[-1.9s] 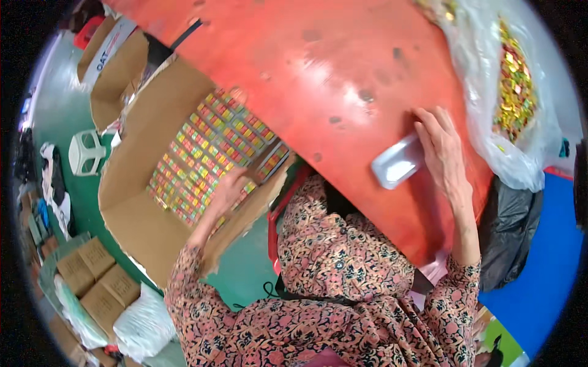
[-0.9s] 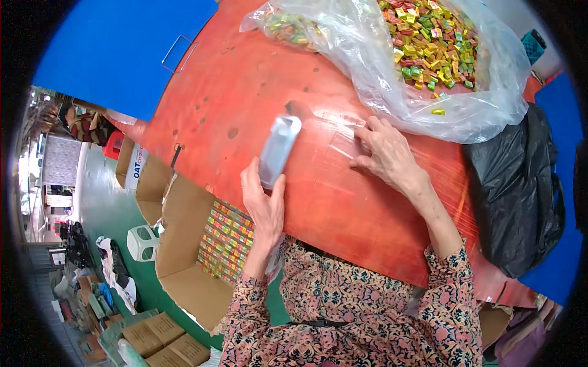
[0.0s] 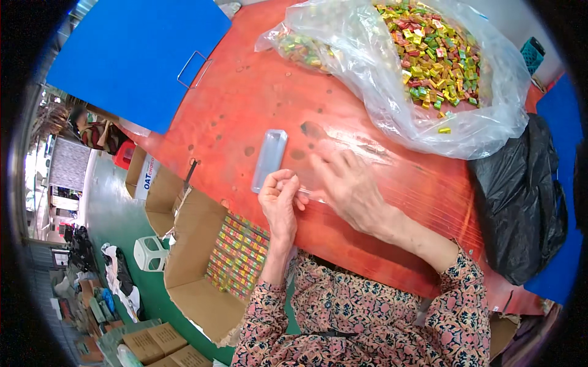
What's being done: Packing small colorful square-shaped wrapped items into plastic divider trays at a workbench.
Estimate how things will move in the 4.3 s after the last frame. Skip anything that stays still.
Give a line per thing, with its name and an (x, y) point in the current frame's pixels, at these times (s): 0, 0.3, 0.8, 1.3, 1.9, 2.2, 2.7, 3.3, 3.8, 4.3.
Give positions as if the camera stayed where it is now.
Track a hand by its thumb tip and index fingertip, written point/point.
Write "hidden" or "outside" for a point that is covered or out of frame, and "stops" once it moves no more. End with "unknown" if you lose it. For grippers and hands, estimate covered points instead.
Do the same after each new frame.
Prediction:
stack of clear plastic trays: (269, 161) (269, 161) (271, 158) (271, 170) (262, 187) (266, 193) (265, 187) (262, 192) (260, 188) (258, 187)
clear plastic tray: (314, 186) (296, 168) (307, 89) (296, 93) stops
left hand: (293, 177)/(293, 174) (271, 169)/(271, 166) (281, 179)/(258, 163) (281, 182)/(252, 164) (266, 186)/(261, 169) (268, 188)/(263, 171) (261, 183)/(257, 172) (264, 187)/(260, 173) (260, 184)/(257, 172) (259, 183)/(256, 172)
right hand: (317, 194)/(318, 163) (316, 191)/(314, 183) (308, 99)/(310, 97) (291, 170)/(288, 161) (286, 192)/(287, 189) (287, 191)/(287, 193) (299, 122)/(301, 120) (281, 192)/(289, 196) (281, 180)/(287, 183) (277, 138)/(283, 133)

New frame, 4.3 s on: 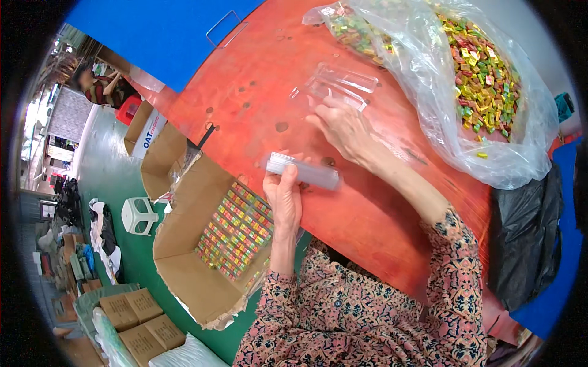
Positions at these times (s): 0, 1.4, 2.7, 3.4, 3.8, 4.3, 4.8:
stack of clear plastic trays: (303, 172) (296, 171) (291, 149) stops
clear plastic tray: (348, 78) (348, 78) (347, 77) (333, 71) (323, 65) stops
clear plastic tray: (336, 93) (336, 93) (329, 92) (317, 82) (309, 77) stops
clear plastic tray: (314, 104) (297, 87) stops
clear plastic tray: hidden (309, 124) (308, 122) (294, 108) (290, 104) stops
clear plastic tray: hidden hidden (297, 136) (281, 122) (277, 118) (272, 113) (277, 114)
left hand: (291, 165)/(286, 151) (284, 167)/(280, 153) (273, 173)/(247, 161) (307, 123)/(293, 96) unknown
right hand: (318, 119)/(324, 116) (302, 133)/(312, 131) (328, 109)/(339, 81) (312, 98)/(325, 73) (303, 92)/(313, 66) (311, 95)/(315, 81) (305, 110)/(308, 86)

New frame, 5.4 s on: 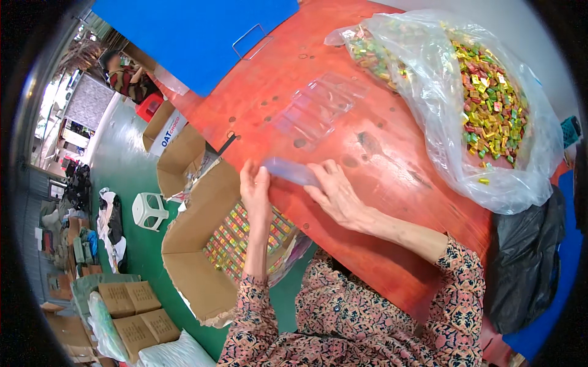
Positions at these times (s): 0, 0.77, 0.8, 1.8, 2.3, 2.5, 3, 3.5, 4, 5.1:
stack of clear plastic trays: (292, 172) (331, 199) (331, 200) (332, 197) (412, 177) (443, 159) (443, 137) (448, 110) (447, 89) (419, 165)
large plastic bag of colorful wrapped squares: (471, 104) (471, 104) (471, 104) (487, 106) (490, 114) (487, 108) (479, 106) (480, 90) (479, 84) (482, 90)
left hand: (266, 168)/(257, 157) (302, 186)/(310, 174) (300, 186)/(309, 174) (298, 187)/(308, 174) (355, 157)/(362, 152) (413, 138)/(415, 141) (431, 119)/(428, 124) (433, 94)/(430, 97) (435, 74)/(433, 78) (405, 148)/(406, 150)
right hand: (310, 189)/(311, 168) (333, 201)/(333, 201) (334, 202)/(333, 203) (468, 141)/(461, 124) (455, 169)/(456, 146) (467, 152)/(478, 126) (445, 182)/(440, 161) (473, 151)/(461, 136) (470, 142)/(459, 125) (411, 164)/(407, 167)

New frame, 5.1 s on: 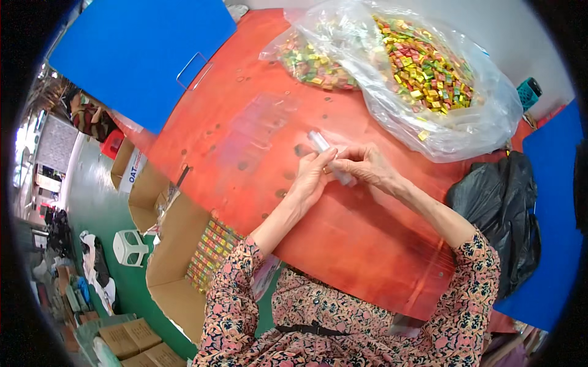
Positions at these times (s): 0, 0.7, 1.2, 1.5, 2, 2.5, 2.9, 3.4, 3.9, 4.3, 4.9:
stack of clear plastic trays: (332, 158) (306, 179) (301, 181) (297, 183) (290, 185) (291, 189) (290, 203) (281, 206) (262, 218) (264, 219) (264, 226)
left hand: (329, 148)/(333, 150) (299, 172)/(309, 169) (297, 174)/(305, 167) (291, 178)/(298, 170) (284, 181)/(290, 173) (286, 185)/(293, 175) (284, 199)/(288, 190) (280, 206)/(283, 192) (261, 215)/(259, 205) (263, 218)/(265, 208) (270, 228)/(268, 216)
right hand: (335, 162)/(334, 166) (344, 139)/(344, 137) (303, 185)/(308, 187) (309, 178)/(313, 182) (310, 170)/(316, 169) (304, 189)/(311, 195) (313, 176)/(316, 174) (290, 209)/(293, 218) (307, 203)/(309, 201) (281, 216)/(283, 213) (278, 231)/(280, 231)

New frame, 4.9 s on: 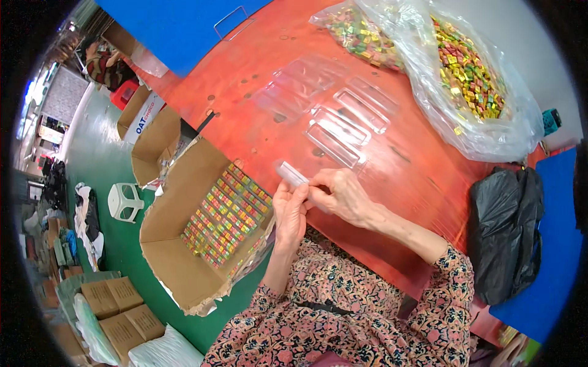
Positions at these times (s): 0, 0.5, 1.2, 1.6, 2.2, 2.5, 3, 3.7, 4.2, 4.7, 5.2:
stack of clear plastic trays: (300, 182) (321, 182) (279, 211) (293, 194) (410, 176) (418, 180) (443, 190) stops
clear plastic tray: (373, 96) (373, 96) (373, 96) (373, 96) (373, 96) (373, 96) (373, 96) (373, 96) (373, 96) (384, 97) (405, 106)
clear plastic tray: (362, 111) (362, 111) (362, 111) (362, 111) (362, 111) (362, 111) (362, 111) (362, 111) (362, 111) (366, 112) (384, 123)
clear plastic tray: (342, 127) (342, 127) (342, 127) (342, 127) (342, 127) (342, 127) (342, 127) (342, 127) (349, 125) (358, 157) (358, 157)
clear plastic tray: (333, 145) (333, 145) (333, 145) (333, 145) (333, 145) (333, 145) (333, 145) (339, 148) (335, 142) (346, 169) (346, 169)
clear plastic tray: hidden hidden (314, 163) (314, 157) (314, 157) (314, 157) (314, 157) (318, 158) (315, 157) (332, 183) (332, 183)
left hand: (303, 185)/(301, 174) (321, 192)/(329, 183) (270, 212)/(275, 199) (294, 203)/(291, 187) (387, 173)/(392, 153) (435, 163)/(451, 139) (447, 183)/(454, 175) (327, 149)/(335, 125) (337, 154)/(339, 124) (317, 124)/(314, 96) (320, 118)/(313, 89)
right hand: (315, 190)/(314, 190) (334, 198)/(339, 198) (315, 181)/(317, 176) (312, 209)/(319, 193) (415, 206)/(421, 201) (411, 163)/(417, 133) (387, 213)/(392, 213) (373, 175)/(373, 170) (371, 151)/(369, 141) (349, 100)/(358, 74) (330, 92)/(335, 66)

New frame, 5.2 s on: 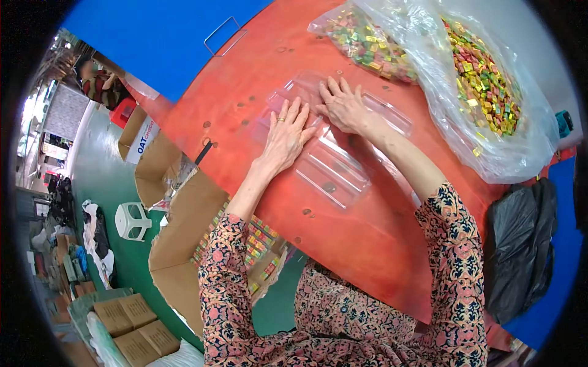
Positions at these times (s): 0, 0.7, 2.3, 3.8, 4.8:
large plastic bag of colorful wrapped squares: (466, 83) (466, 83) (466, 83) (423, 84) (435, 100)
clear plastic tray: (320, 81) (320, 88) (303, 95) stops
clear plastic tray: (295, 104) (297, 109) (282, 113) stops
clear plastic tray: (282, 117) (285, 122) (271, 125) stops
clear plastic tray: (270, 130) (270, 135) (260, 137) stops
clear plastic tray: (385, 114) (385, 114) (357, 104) (341, 112) (341, 112)
clear plastic tray: (367, 130) hidden (347, 119) (329, 119) (329, 119)
clear plastic tray: (344, 159) (344, 159) (331, 133) (316, 127) (316, 127)
clear plastic tray: (334, 172) (334, 172) (322, 147) (308, 133) hidden
clear plastic tray: (322, 185) (322, 185) (309, 162) hidden hidden
left hand: (312, 130)/(305, 105) (311, 136)/(304, 111) (335, 162)/(335, 134) (390, 121)/(405, 108) (412, 112)/(411, 111)
right hand: (320, 107)/(325, 84) (329, 104)/(334, 80) (350, 133)/(353, 110) (423, 137)/(423, 134) (435, 144)/(437, 143)

